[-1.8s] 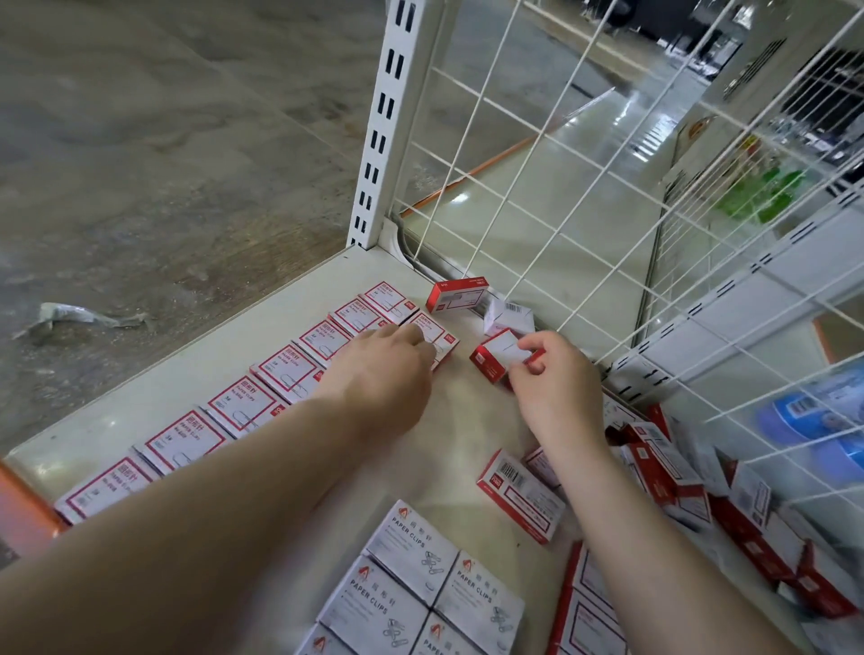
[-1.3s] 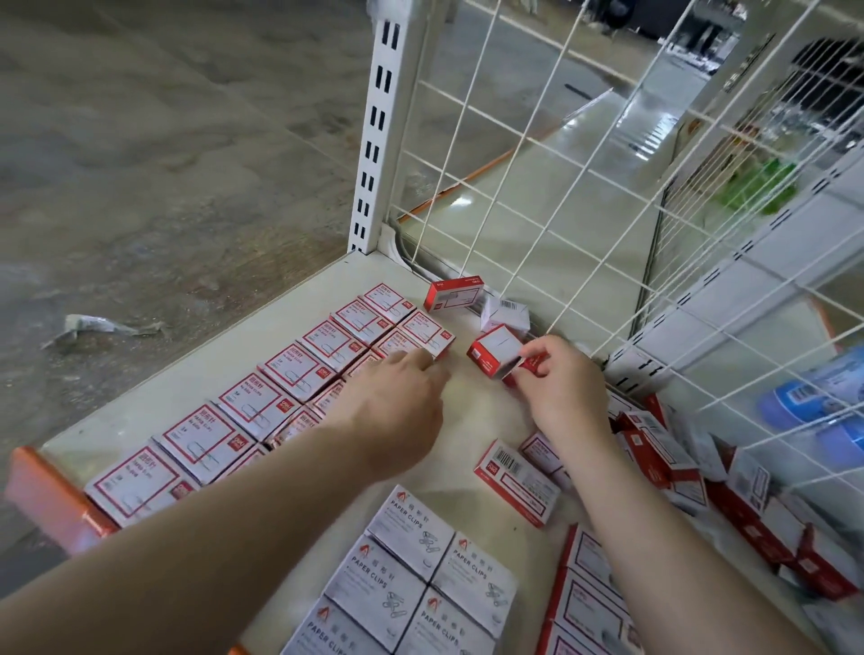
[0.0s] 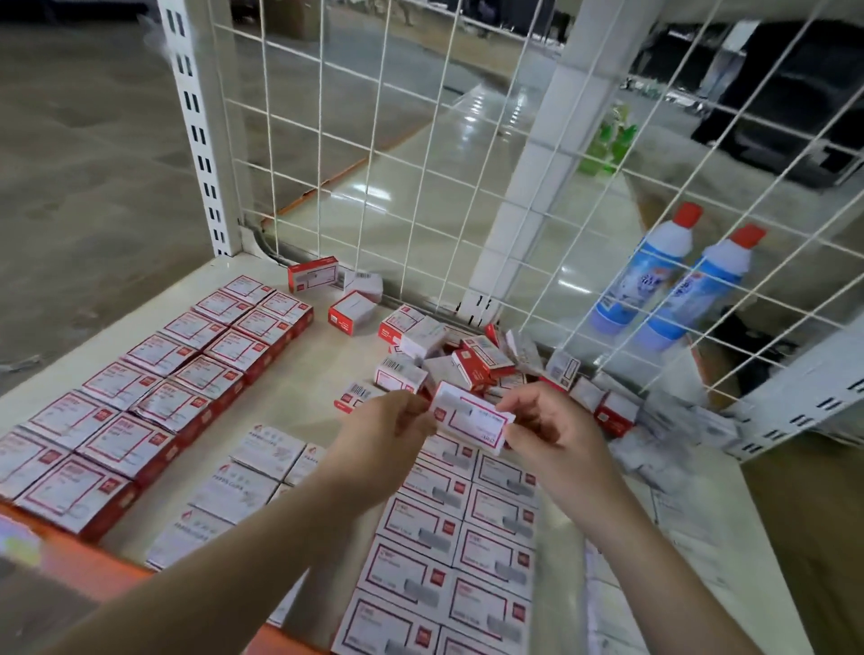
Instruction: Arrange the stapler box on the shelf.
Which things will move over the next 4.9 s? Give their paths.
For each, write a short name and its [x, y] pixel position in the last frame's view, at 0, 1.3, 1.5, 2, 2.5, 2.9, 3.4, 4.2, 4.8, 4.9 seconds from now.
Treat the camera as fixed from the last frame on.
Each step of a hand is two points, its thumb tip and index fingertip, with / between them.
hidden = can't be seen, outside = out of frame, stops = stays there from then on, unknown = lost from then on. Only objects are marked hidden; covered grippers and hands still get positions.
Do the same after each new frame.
red and white staple box: [471, 417] [463, 446] [462, 448] [469, 448] [458, 444] [464, 466] [464, 456] [467, 464] [471, 455] [472, 455]
left hand: [432, 408]/[438, 420] [434, 435]/[436, 419] [435, 431]/[440, 419] [444, 439]/[453, 437] [434, 431]/[440, 448] [448, 446]/[457, 450] [449, 443]/[455, 452] [439, 468]/[440, 447] [430, 458]/[436, 436] [433, 456]/[440, 436]
right hand: [498, 426]/[490, 411] [482, 471]/[488, 426] [482, 467]/[482, 421] [493, 440]/[482, 446] [488, 453]/[479, 433] [498, 439]/[485, 417] [472, 462]/[460, 442] [493, 454]/[489, 427] [490, 477]/[495, 433] [492, 477]/[498, 433]

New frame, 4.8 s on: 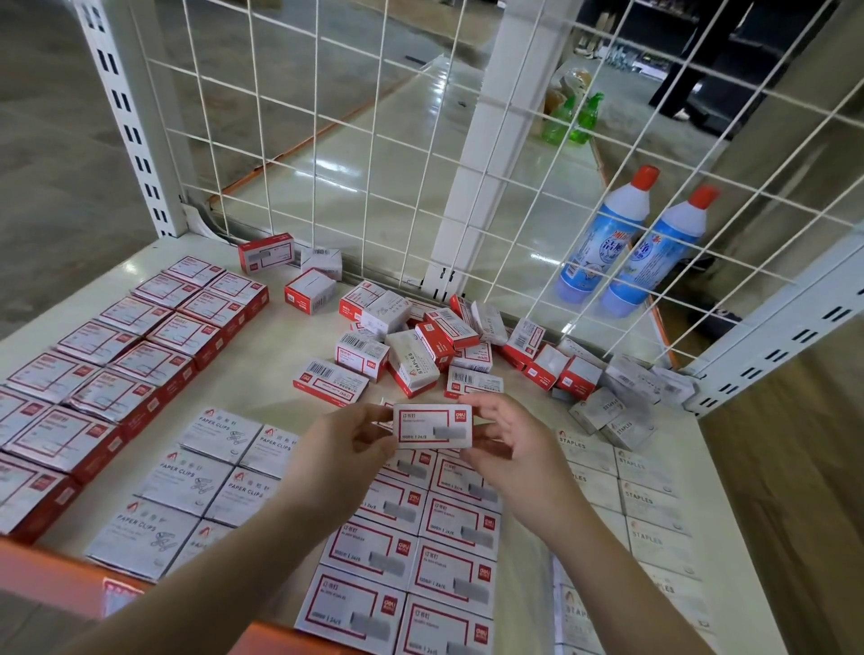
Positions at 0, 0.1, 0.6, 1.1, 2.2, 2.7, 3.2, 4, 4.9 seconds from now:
red and white staple box: [433, 425] [435, 425] [492, 421] [485, 417] [478, 415] stops
white staples box: [412, 355] [412, 355] [412, 355] [412, 355] [412, 355] [412, 355] [412, 355] [413, 354] [472, 454]
left hand: [393, 431]/[398, 409] [396, 429]/[403, 409] [436, 436]/[446, 404] [466, 442]/[473, 419] [470, 430]/[474, 412] [468, 437]/[475, 414] [421, 416]/[426, 388] [397, 412]/[405, 390] [442, 423]/[461, 417]
right hand: [453, 445]/[455, 401] [456, 446]/[458, 401] [511, 448]/[512, 407] [504, 423]/[492, 403] [493, 430]/[480, 408] [497, 427]/[482, 410] [485, 406]/[487, 375] [410, 369]/[428, 370] [497, 467]/[485, 416]

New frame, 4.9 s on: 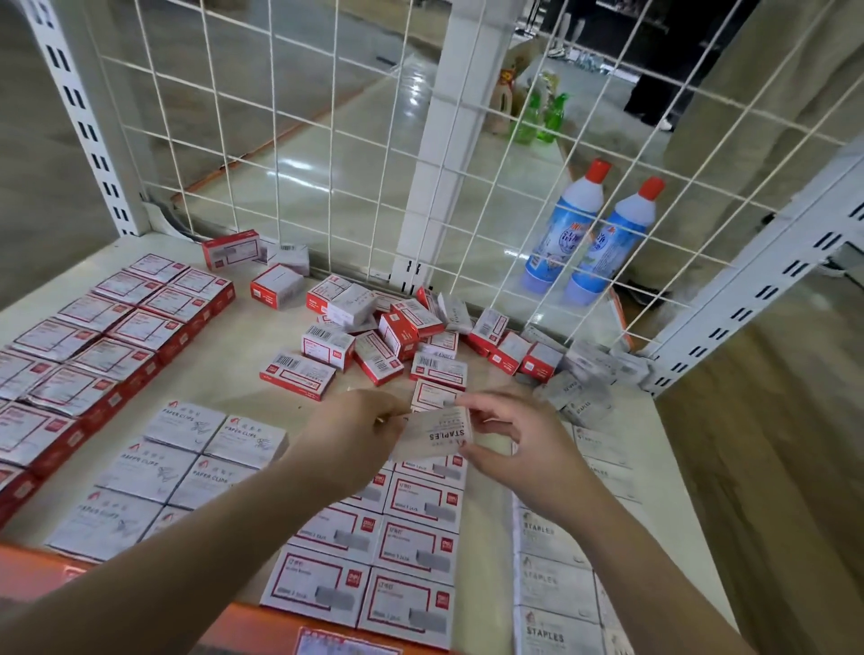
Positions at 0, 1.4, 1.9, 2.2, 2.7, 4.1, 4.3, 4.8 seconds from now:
white staples box: [432, 434] [427, 428] [436, 426] [453, 431] [539, 439] [545, 398] stops
left hand: [404, 406]/[424, 400] [387, 415]/[391, 407] [403, 434]/[398, 418] [420, 440]/[416, 419] [489, 457]/[493, 431] [540, 445]/[535, 426] [538, 437]/[537, 419] [538, 426]/[536, 410]
right hand: [456, 445]/[444, 397] [440, 458]/[447, 396] [459, 445]/[449, 394] [476, 450]/[467, 398] [555, 454]/[548, 413] [557, 402]/[553, 383] [561, 409]/[547, 394] [564, 416]/[546, 388]

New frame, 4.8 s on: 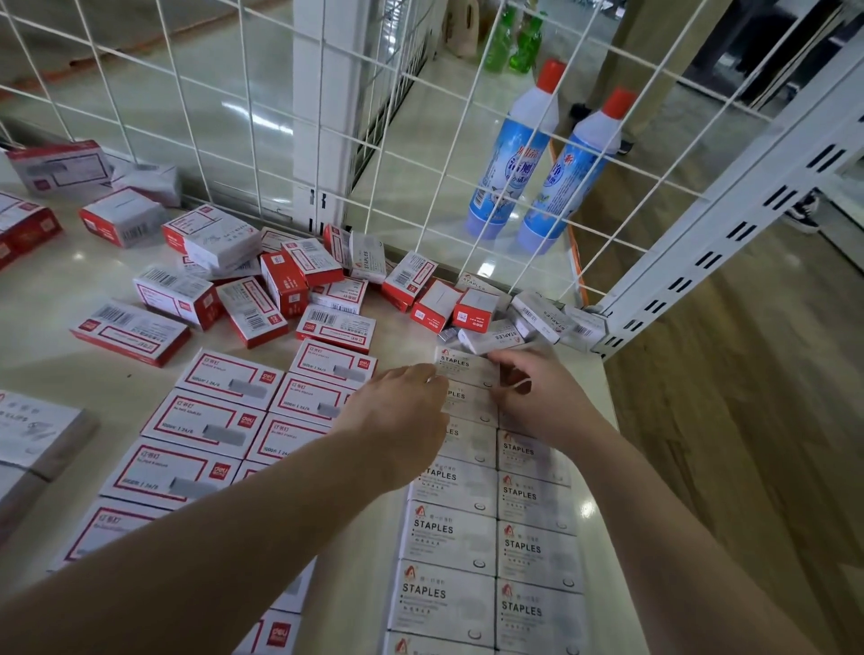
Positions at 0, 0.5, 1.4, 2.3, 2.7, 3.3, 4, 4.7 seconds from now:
white staples box: [467, 366] [468, 366] [464, 368] hidden hidden [448, 368] stops
red and white staple box: [335, 328] [335, 328] [335, 328] [335, 328] [335, 328] [337, 326] [341, 326] [324, 383]
left hand: [451, 397]/[454, 377] [455, 402]/[451, 388] [451, 412]/[450, 377] [255, 410]/[280, 357] [284, 394]/[310, 338] [305, 386]/[322, 341] [305, 386]/[323, 336] [281, 372]/[309, 311]
right hand: [490, 384]/[472, 350] [487, 381]/[474, 353] [487, 371]/[486, 357] [375, 363]/[375, 352] [358, 328]/[374, 308] [347, 334]/[357, 313] [349, 338]/[359, 324] [348, 395]/[359, 370]

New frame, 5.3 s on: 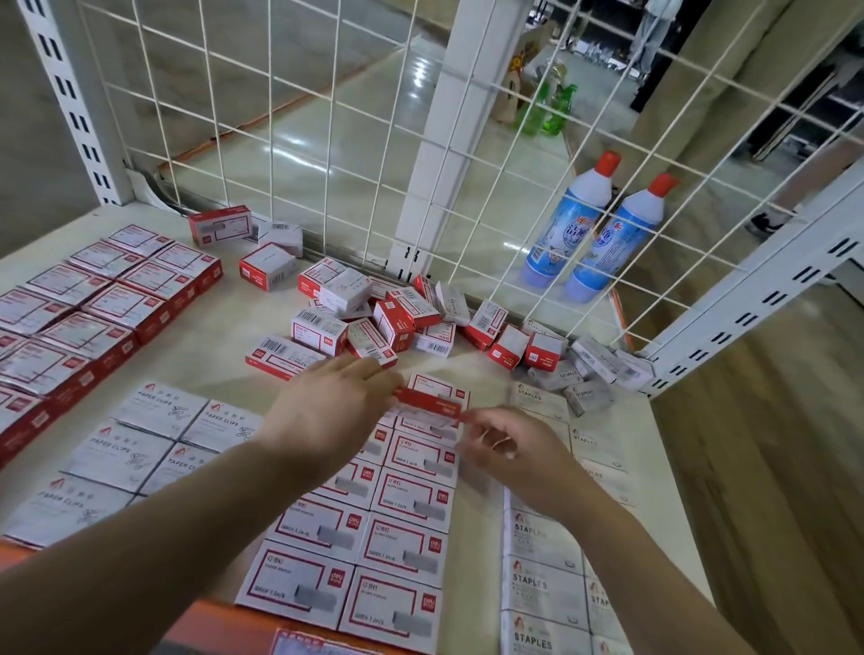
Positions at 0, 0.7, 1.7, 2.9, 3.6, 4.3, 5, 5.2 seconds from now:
red and white staple box: [429, 404] [417, 436] [435, 446] [436, 408] [433, 422] [407, 468] [314, 568] [313, 576]
left hand: [412, 380]/[425, 355] [390, 403]/[387, 429] [420, 397]/[433, 390] [398, 406]/[403, 426] [398, 423]/[407, 406] [347, 446]/[358, 393] [302, 529]/[317, 477] [299, 541]/[313, 485]
right hand: [450, 437]/[448, 415] [439, 441]/[431, 389] [449, 428]/[439, 418] [456, 436]/[456, 382] [459, 445]/[457, 394] [432, 498]/[435, 435] [320, 597]/[332, 525] [313, 609]/[325, 526]

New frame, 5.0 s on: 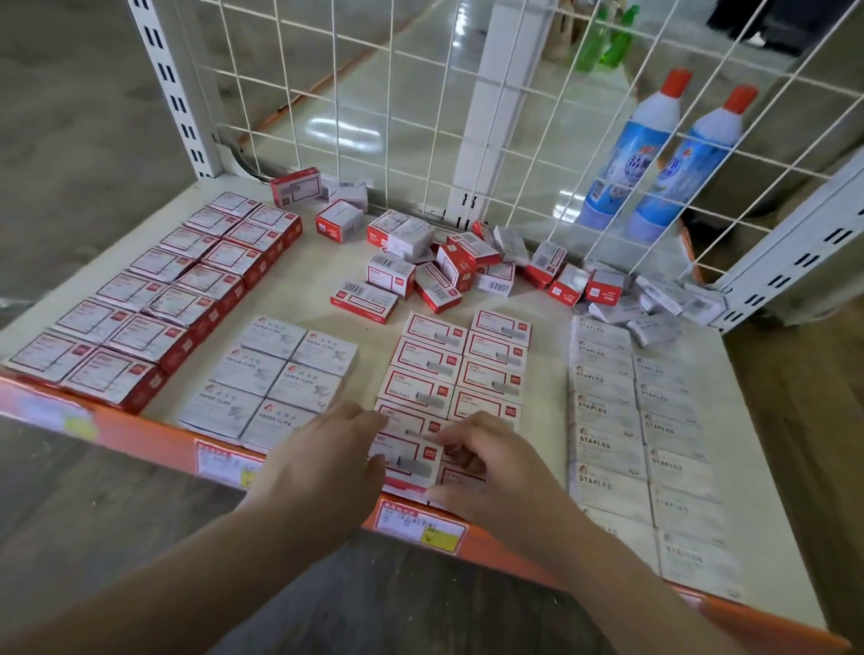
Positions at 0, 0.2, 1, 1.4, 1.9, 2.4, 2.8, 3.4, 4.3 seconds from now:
red and white staple box: [436, 286] [436, 286] [436, 286] [436, 286] [436, 286] [436, 286] [435, 287] [455, 287] [462, 356]
left hand: [395, 424]/[402, 387] [393, 434]/[400, 393] [393, 436]/[399, 393] [396, 438]/[403, 396] [425, 406]/[430, 372] [436, 351]/[441, 317] [437, 333]/[440, 322] [422, 322]/[429, 292] [445, 339]/[449, 351]
right hand: [414, 477]/[417, 426] [409, 484]/[411, 427] [410, 487]/[412, 429] [411, 486]/[413, 428] [456, 433]/[451, 392] [460, 340]/[458, 317] [433, 301]/[453, 297] [465, 298]/[469, 285] [483, 371]/[471, 315]

